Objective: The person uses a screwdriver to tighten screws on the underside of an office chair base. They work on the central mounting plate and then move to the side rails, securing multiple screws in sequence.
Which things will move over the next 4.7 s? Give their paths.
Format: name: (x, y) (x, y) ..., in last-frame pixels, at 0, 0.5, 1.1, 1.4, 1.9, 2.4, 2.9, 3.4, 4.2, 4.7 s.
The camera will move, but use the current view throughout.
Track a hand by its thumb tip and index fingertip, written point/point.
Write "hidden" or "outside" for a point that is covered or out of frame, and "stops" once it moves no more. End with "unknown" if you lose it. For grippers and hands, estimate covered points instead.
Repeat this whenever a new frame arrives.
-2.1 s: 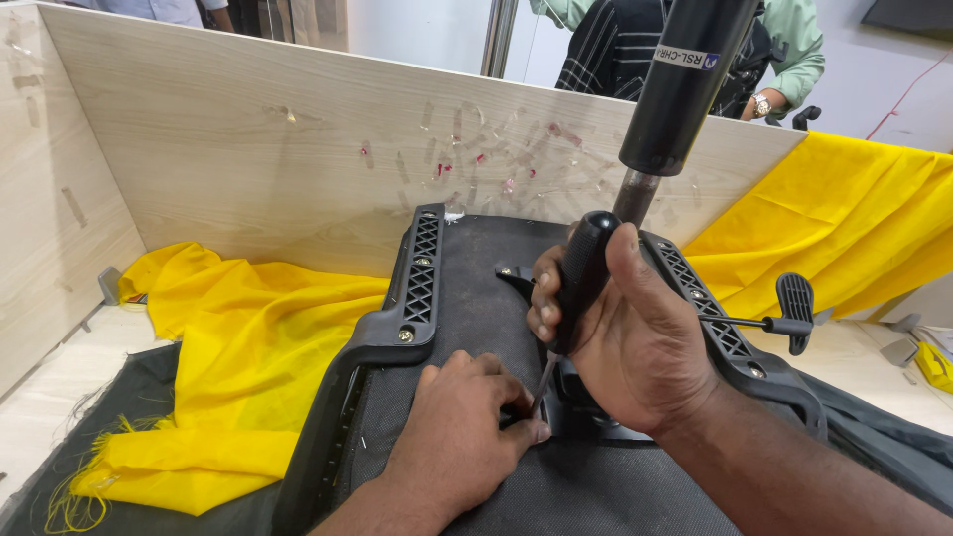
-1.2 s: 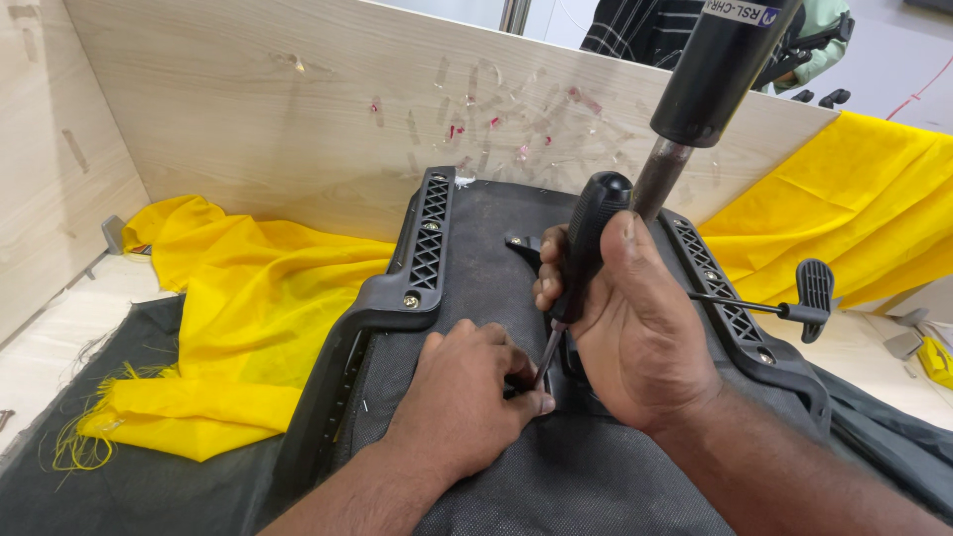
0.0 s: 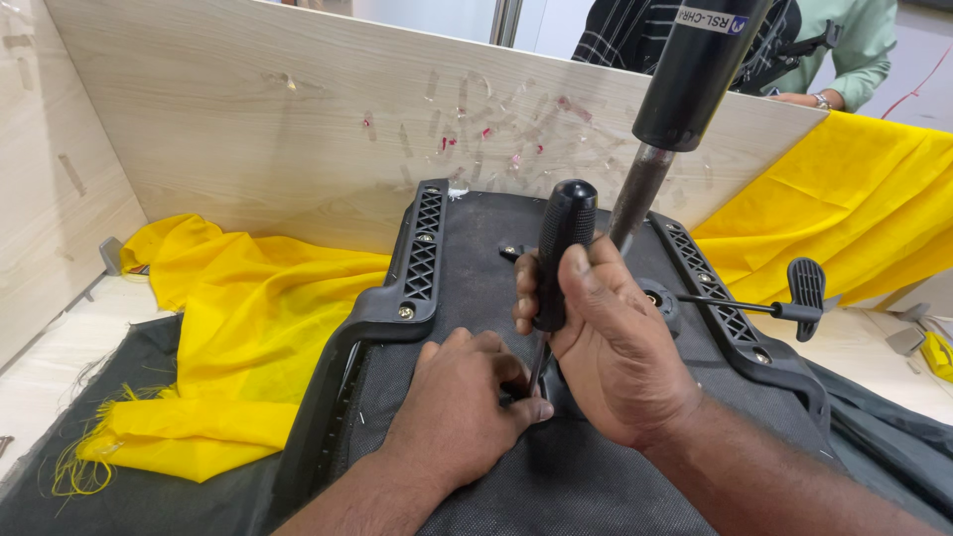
black-handled screwdriver: (555, 278) (550, 276) (550, 275) (548, 275) (544, 277) (535, 282) (531, 281) (545, 276) (575, 268) (566, 266)
right hand: (582, 248)/(546, 242) (572, 261)/(542, 248) (580, 257)/(532, 266) (552, 283)/(535, 269) (537, 300)/(531, 281) (531, 311)/(531, 296) (531, 315)/(525, 293) (537, 306)/(533, 292) (571, 290)/(557, 263) (560, 297)/(573, 248)

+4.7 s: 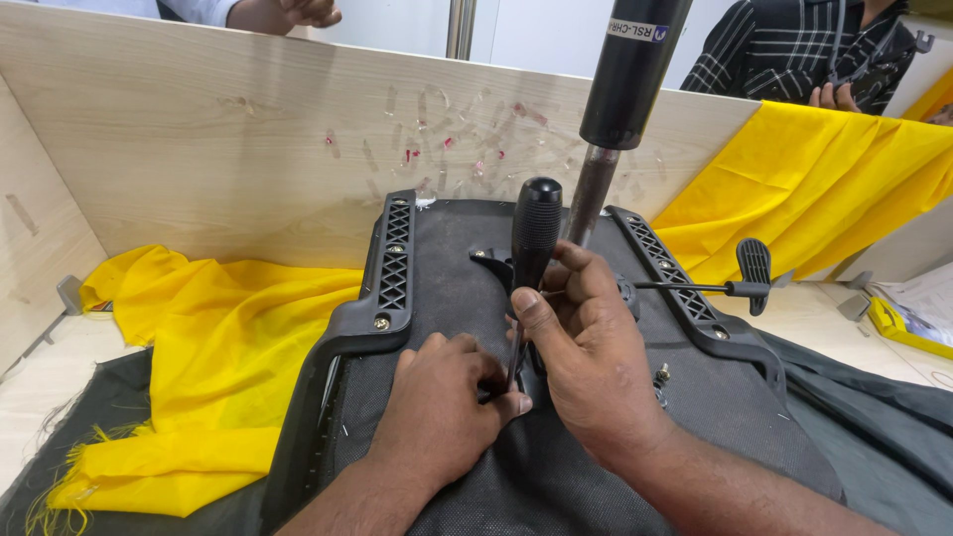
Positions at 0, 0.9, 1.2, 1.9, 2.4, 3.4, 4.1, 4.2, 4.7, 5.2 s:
right hand: (526, 298)/(536, 250) (525, 306)/(527, 268) (510, 316)/(512, 293) (525, 307)/(523, 286) (518, 310)/(519, 295) (512, 299)/(529, 288) (526, 294)/(533, 283) (525, 286)/(529, 256) (526, 286)/(533, 256) (527, 277)/(556, 240)

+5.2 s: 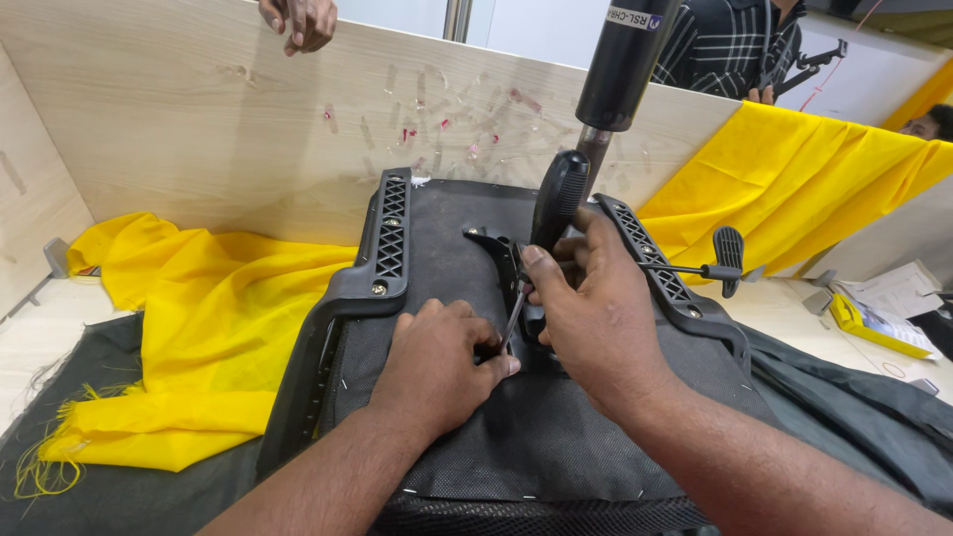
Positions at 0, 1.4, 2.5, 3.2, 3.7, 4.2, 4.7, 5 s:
black-handled screwdriver: (545, 234) (522, 237) (540, 228) (548, 228) stops
right hand: (526, 247)/(554, 215) (499, 261)/(520, 257) (509, 252)/(529, 247) (521, 249)/(527, 236) (516, 255)/(531, 244) (519, 257)/(529, 234) (528, 245)/(544, 208) (527, 255)/(540, 230)

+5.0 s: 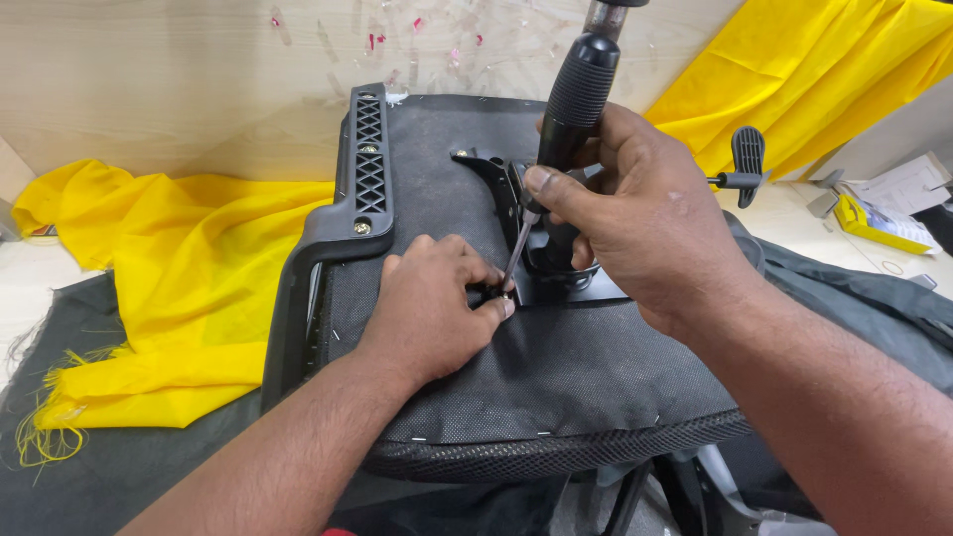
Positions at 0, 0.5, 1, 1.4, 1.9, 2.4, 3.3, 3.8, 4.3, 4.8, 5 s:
black-handled screwdriver: (557, 149) (551, 149) (536, 148) (536, 145) (550, 146) (545, 137) (541, 137) (545, 138) (550, 141) (548, 138) (540, 138)
right hand: (530, 180)/(542, 149) (530, 179)/(539, 154) (513, 189)/(526, 173) (504, 192)/(519, 167) (515, 177)/(528, 149) (510, 178)/(522, 157) (524, 166)/(535, 133) (515, 170)/(536, 151) (518, 182)/(538, 160) (524, 170)/(536, 146) (512, 177)/(533, 156)

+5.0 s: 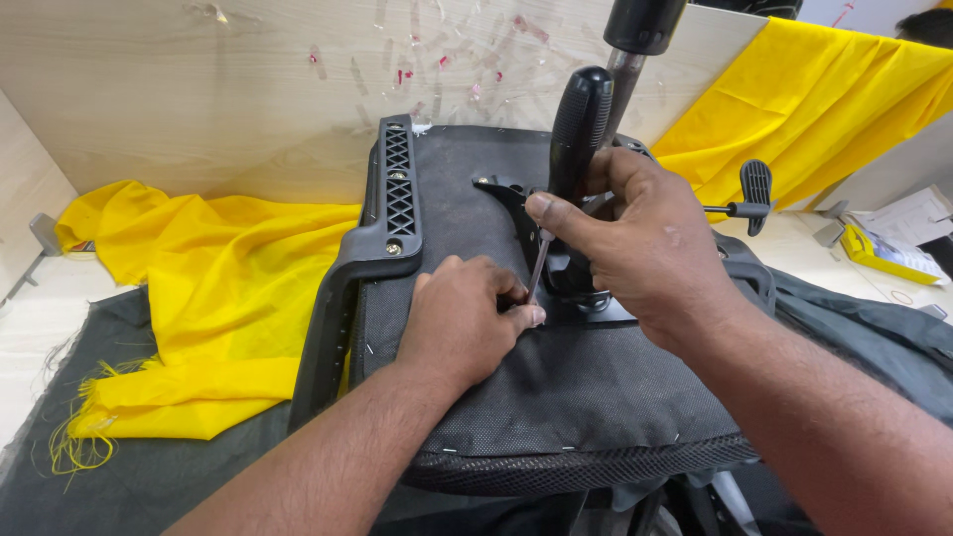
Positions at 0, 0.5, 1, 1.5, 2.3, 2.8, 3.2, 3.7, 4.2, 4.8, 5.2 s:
black-handled screwdriver: (567, 170) (569, 172) (574, 170) (568, 165) (573, 170) (578, 171) (579, 167) (749, 161) (832, 211) (806, 212) (776, 237)
small metal screw: hidden hidden hidden hidden hidden hidden hidden (688, 292) (689, 304) (692, 318) (639, 268)
left hand: (543, 320)/(521, 310) (542, 313)/(521, 308) (547, 317)/(521, 310) (550, 318)/(521, 308) (548, 322)/(519, 310) (556, 324)/(521, 306) (552, 316)/(522, 303) (588, 299)/(576, 294) (633, 308)/(630, 295) (671, 300)/(665, 289) (594, 266)/(581, 248)
right hand: (541, 205)/(559, 186) (544, 205)/(550, 188) (545, 205)/(556, 184) (545, 204)/(553, 182) (538, 200)/(550, 179) (552, 204)/(560, 174) (569, 193)/(564, 169) (723, 184)/(741, 147) (818, 206)/(826, 197) (783, 224)/(785, 194) (755, 255)/(757, 220)

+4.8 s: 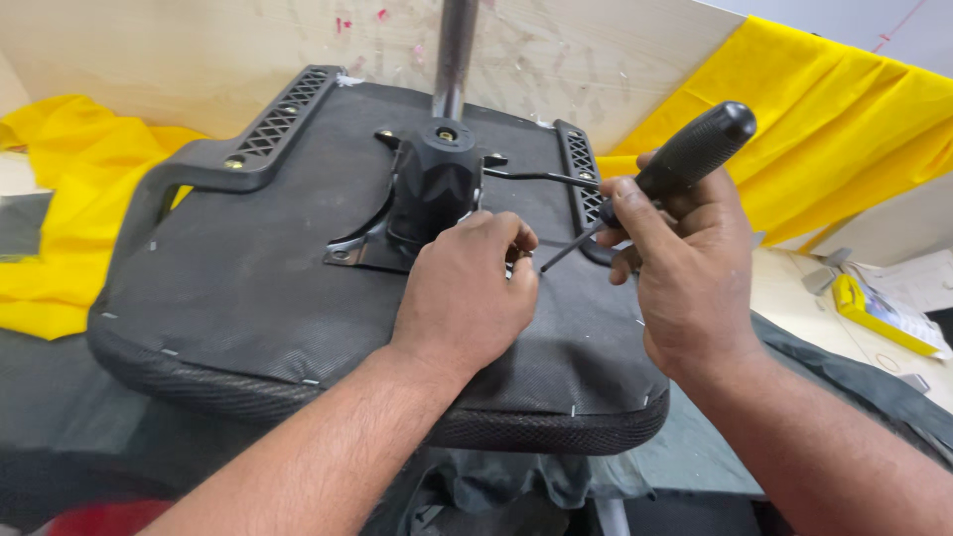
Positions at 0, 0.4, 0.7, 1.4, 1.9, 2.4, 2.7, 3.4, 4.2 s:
black-handled screwdriver: (652, 182) (575, 183) (510, 210) (522, 191) (546, 130) (561, 92) (558, 72) (538, 67) (411, 53)
small metal screw: hidden (434, 194) (380, 193) (281, 296) (99, 239) stops
small metal screw: (511, 266) (439, 194) (386, 191) (284, 297) (110, 234) stops
black office chair: (417, 231) (417, 231) (417, 231) (417, 231) (564, 178) (452, 184) (440, 176) (452, 166) (387, 121)
left hand: (521, 258)/(522, 248) (436, 204)/(431, 186) (386, 203)/(378, 187) (280, 298)/(283, 290) (434, 175)/(392, 159) (449, 197)/(424, 156) (473, 214)/(447, 166) (456, 197)/(465, 136) (282, 162)/(255, 104)
right hand: (622, 189)/(640, 164) (548, 198)/(561, 165) (478, 226)/(491, 196) (488, 203)/(503, 175) (519, 124)/(540, 107) (555, 76)/(559, 76) (551, 52)/(555, 59) (530, 46)/(536, 48) (380, 48)/outside

